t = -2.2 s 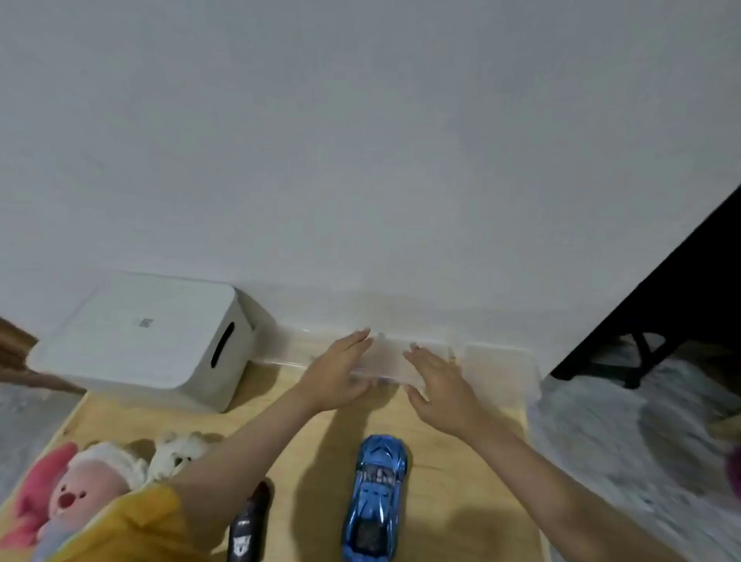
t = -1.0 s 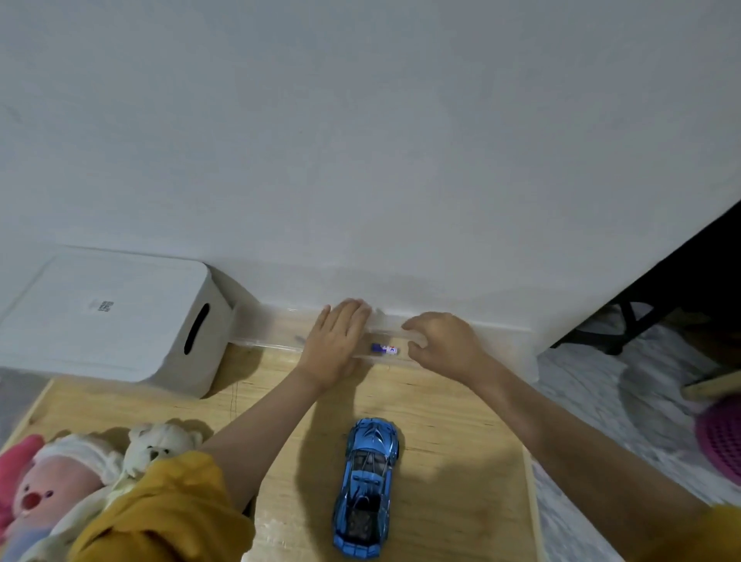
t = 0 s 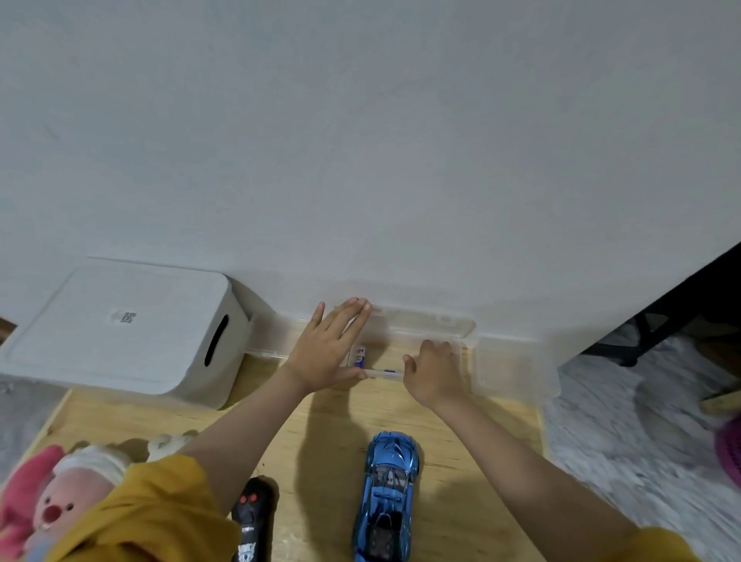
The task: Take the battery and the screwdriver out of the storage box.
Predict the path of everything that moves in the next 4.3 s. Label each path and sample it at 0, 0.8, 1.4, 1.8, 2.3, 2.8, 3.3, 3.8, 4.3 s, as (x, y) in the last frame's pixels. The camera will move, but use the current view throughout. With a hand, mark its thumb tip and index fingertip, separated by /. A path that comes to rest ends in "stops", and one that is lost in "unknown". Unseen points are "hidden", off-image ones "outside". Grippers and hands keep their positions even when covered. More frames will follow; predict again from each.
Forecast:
bunch of blue and white batteries: (360, 357) (366, 360) (369, 364) (367, 370) (375, 366) (419, 402) (432, 412) (444, 411) (453, 417)
left hand: (364, 383)/(361, 309) (366, 380)/(362, 308) (365, 380)/(362, 308) (369, 374)/(363, 308) (365, 380)/(362, 308) (366, 380)/(360, 310) (369, 379)/(359, 311) (362, 382)/(361, 311) (357, 388)/(381, 356)
right hand: (409, 352)/(420, 355) (378, 356)/(370, 351) (374, 359)/(373, 366) (372, 360)/(369, 370) (369, 359)/(364, 365) (421, 399)/(412, 391) (442, 420)/(436, 409) (447, 407)/(449, 386) (430, 373)/(416, 350)

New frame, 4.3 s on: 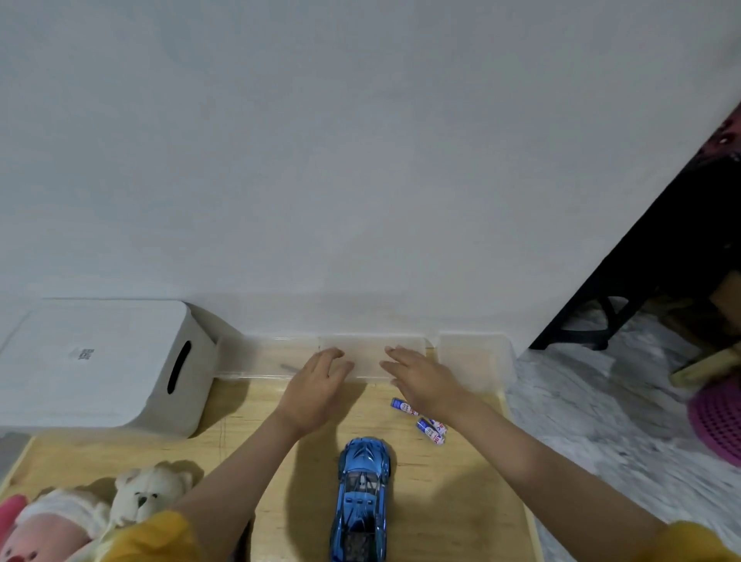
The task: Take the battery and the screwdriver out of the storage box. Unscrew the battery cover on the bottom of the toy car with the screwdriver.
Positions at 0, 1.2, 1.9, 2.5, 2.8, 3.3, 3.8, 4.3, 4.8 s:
small black screwdriver: (288, 369) (288, 369) (288, 369) (288, 369) (288, 369) (286, 369) (285, 364) (324, 375) (397, 473)
long clear plastic lidded box: (267, 357) (267, 357) (256, 358) (247, 355) (246, 356) (252, 351) (253, 351) (256, 366) (242, 379)
left hand: (327, 399)/(347, 365) (253, 391)/(245, 345) (248, 378)/(251, 347) (239, 383)/(242, 328) (257, 382)/(241, 328) (254, 381)/(233, 319) (255, 391)/(234, 319) (258, 386)/(229, 328) (348, 497)/(329, 430)
right hand: (395, 375)/(381, 355) (303, 382)/(301, 353) (300, 401)/(298, 381) (272, 353)/(275, 334) (275, 333)/(291, 333) (295, 366)/(288, 361) (297, 362)/(286, 362) (319, 384)/(314, 372) (391, 487)/(389, 485)

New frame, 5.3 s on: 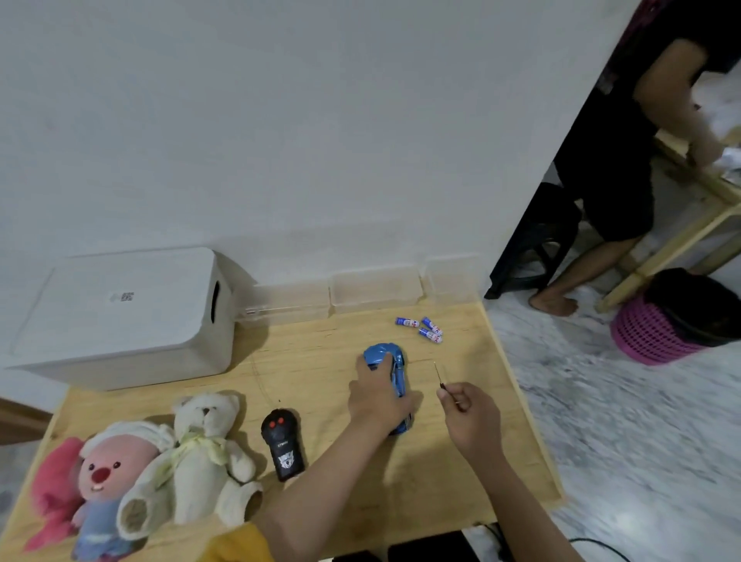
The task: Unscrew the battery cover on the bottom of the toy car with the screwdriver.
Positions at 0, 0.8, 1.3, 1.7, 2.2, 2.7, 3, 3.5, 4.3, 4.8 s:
blue toy car: (391, 385) (367, 355) (354, 346) (346, 307) (321, 280) (332, 242) (329, 247) (324, 247) (327, 257) (318, 260)
small black screwdriver: (443, 386) (407, 351) (395, 333) (387, 297) (352, 226) (354, 189) (343, 198) (339, 201) (312, 187) (294, 202)
black battery cover: hidden (367, 350) (354, 343) (346, 306) (316, 276) (326, 231) (322, 238) (316, 238) (319, 250) (310, 252)
left hand: (420, 391)/(390, 352) (345, 374)/(344, 322) (354, 357)/(348, 317) (352, 325)/(329, 286) (320, 292)/(287, 252) (335, 262)/(307, 195) (333, 268)/(305, 213) (328, 267)/(300, 214) (325, 273)/(299, 226) (317, 274)/(288, 228)
right hand: (440, 391)/(442, 396) (402, 351)/(394, 362) (391, 341)/(384, 347) (385, 304)/(381, 310) (372, 232)/(377, 229) (389, 179)/(372, 188) (380, 184)/(368, 193) (370, 193)/(358, 200) (327, 189)/(336, 161) (333, 197)/(332, 172)

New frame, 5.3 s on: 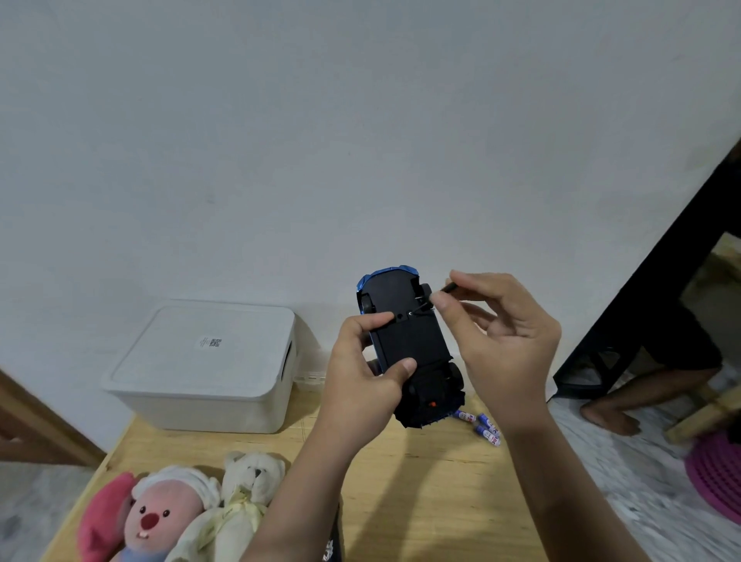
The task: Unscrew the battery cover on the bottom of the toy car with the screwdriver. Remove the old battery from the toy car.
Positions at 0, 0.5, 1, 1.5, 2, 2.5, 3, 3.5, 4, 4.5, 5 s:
blue toy car: (410, 345) (406, 349) (401, 353) (401, 353) (398, 365) (388, 431) (385, 461) (392, 463) (392, 463) (392, 473) (404, 483)
small black screwdriver: (437, 297) (434, 300) (429, 304) (429, 305) (444, 316) (475, 459) (477, 486) (476, 490) (475, 495) stops
black battery cover: (411, 341) (407, 344) (401, 349) (399, 348) (397, 360) (390, 427) (387, 455) (392, 453) (393, 463) (487, 532) outside
bunch of blue and white batteries: hidden hidden hidden hidden hidden hidden hidden hidden hidden (391, 470) (403, 481)
left hand: (413, 357)/(396, 315) (408, 360)/(392, 320) (401, 365)/(387, 326) (402, 365)/(390, 322) (399, 376)/(385, 336) (387, 439)/(374, 404) (382, 468)/(372, 434) (386, 471)/(387, 434) (401, 497)/(389, 434) (402, 525)/(387, 434) (415, 545)/(394, 438)
right hand: (439, 294)/(453, 275) (434, 302)/(447, 281) (430, 303)/(442, 286) (431, 305)/(443, 292) (458, 317)/(472, 316) (478, 467)/(477, 458) (478, 492)/(479, 485) (410, 457)/(411, 429) (405, 459)/(412, 446) (503, 530)/(506, 523) (514, 553)/(517, 546)

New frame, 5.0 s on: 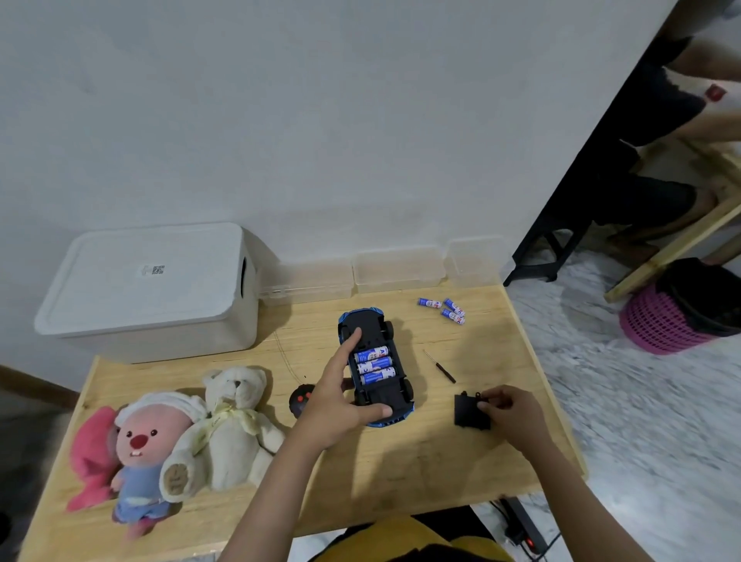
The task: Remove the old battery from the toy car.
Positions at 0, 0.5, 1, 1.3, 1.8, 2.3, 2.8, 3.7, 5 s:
blue toy car: (376, 366) (387, 350) (387, 319) (381, 315) (370, 312) (365, 312) (365, 312) (378, 336) (383, 351)
bunch of blue and white batteries: (375, 365) (387, 348) (391, 319) (384, 316) (377, 316) (371, 316) (374, 315) (393, 331) (374, 339)
left hand: (392, 412)/(363, 330) (402, 400)/(377, 321) (410, 371)/(383, 292) (403, 365)/(378, 290) (395, 360)/(361, 287) (393, 359)/(357, 288) (394, 358)/(358, 287) (391, 376)/(372, 302) (389, 384)/(372, 314)
right hand: (479, 404)/(481, 398) (411, 349)/(410, 341) (404, 312)/(401, 306) (393, 300)/(396, 300) (418, 296)/(410, 283) (400, 315)/(387, 314) (380, 311)/(394, 312) (388, 352)/(377, 335) (374, 343)/(380, 336)

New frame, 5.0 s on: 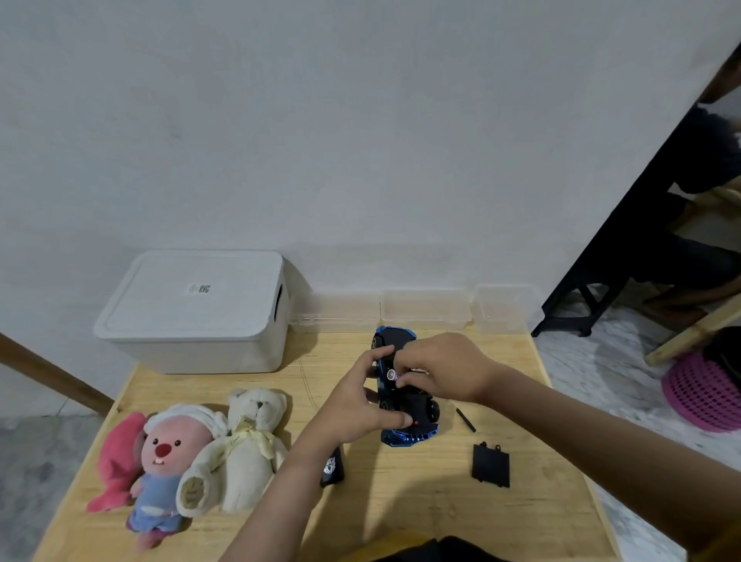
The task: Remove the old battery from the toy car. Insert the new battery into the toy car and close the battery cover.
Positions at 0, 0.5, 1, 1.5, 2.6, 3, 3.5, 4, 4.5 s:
blue toy car: (404, 388) (398, 399) (403, 429) (412, 428) (429, 360) stops
bunch of blue and white batteries: (396, 375) (464, 402) (482, 446) (528, 419) (531, 348) (532, 329) (531, 332) (544, 326) (541, 328)
left hand: (408, 423)/(396, 350) (403, 435)/(389, 366) (401, 470)/(396, 397) (451, 412)/(424, 361) (497, 320)/(500, 296) (505, 323)/(500, 308) (494, 337)/(498, 313) (505, 322)/(498, 310) (499, 328)/(495, 310)
right hand: (396, 379)/(402, 373) (457, 379)/(442, 375) (479, 395)/(471, 409) (511, 379)/(501, 379) (523, 329)/(522, 304) (520, 335)/(519, 309) (520, 336)/(521, 312) (523, 321)/(528, 290) (521, 324)/(522, 304)

